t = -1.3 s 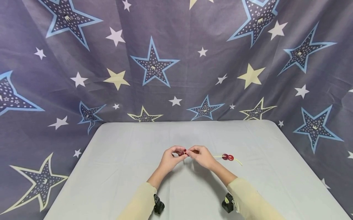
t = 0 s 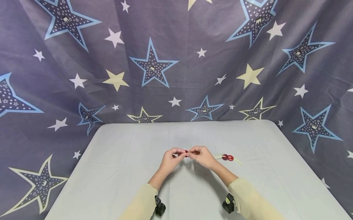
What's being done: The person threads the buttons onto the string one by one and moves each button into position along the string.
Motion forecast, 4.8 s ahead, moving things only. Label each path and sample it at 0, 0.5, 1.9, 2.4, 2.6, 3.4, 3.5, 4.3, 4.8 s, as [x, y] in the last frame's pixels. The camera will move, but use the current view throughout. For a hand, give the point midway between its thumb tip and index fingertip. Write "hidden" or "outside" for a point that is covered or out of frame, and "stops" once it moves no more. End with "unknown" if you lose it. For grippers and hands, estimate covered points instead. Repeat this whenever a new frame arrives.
bright red button: [186, 153] [187, 153] [188, 155] [190, 155] [191, 155] [195, 155] [195, 156] [199, 156] [202, 156]
right hand: [183, 154] [183, 154] [185, 155] [187, 156] [188, 156] [192, 156] [192, 156] [196, 157] [198, 156]

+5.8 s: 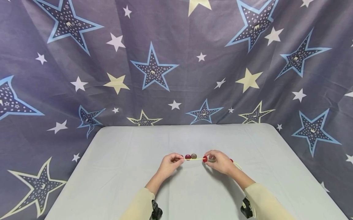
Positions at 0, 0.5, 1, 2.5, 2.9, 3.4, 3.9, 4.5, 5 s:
bright red button: [205, 159] [206, 160] [208, 160] [213, 160] [214, 160] [216, 160] [218, 159] stops
right hand: [201, 159] [203, 160] [205, 160] [210, 160] [211, 160] [212, 160] [214, 159] stops

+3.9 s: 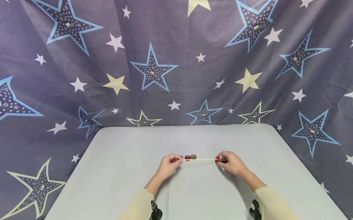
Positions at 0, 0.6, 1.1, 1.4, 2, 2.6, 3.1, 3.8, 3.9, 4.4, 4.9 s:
right hand: [214, 160] [215, 160] [215, 160] [216, 160] [215, 160] [209, 158] [201, 157] [191, 159] [190, 159] [185, 161] [183, 163]

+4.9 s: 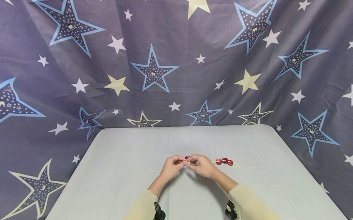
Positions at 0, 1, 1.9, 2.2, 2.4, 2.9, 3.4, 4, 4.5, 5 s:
left hand: [183, 161] [183, 162] [175, 159] [177, 159] [178, 159] stops

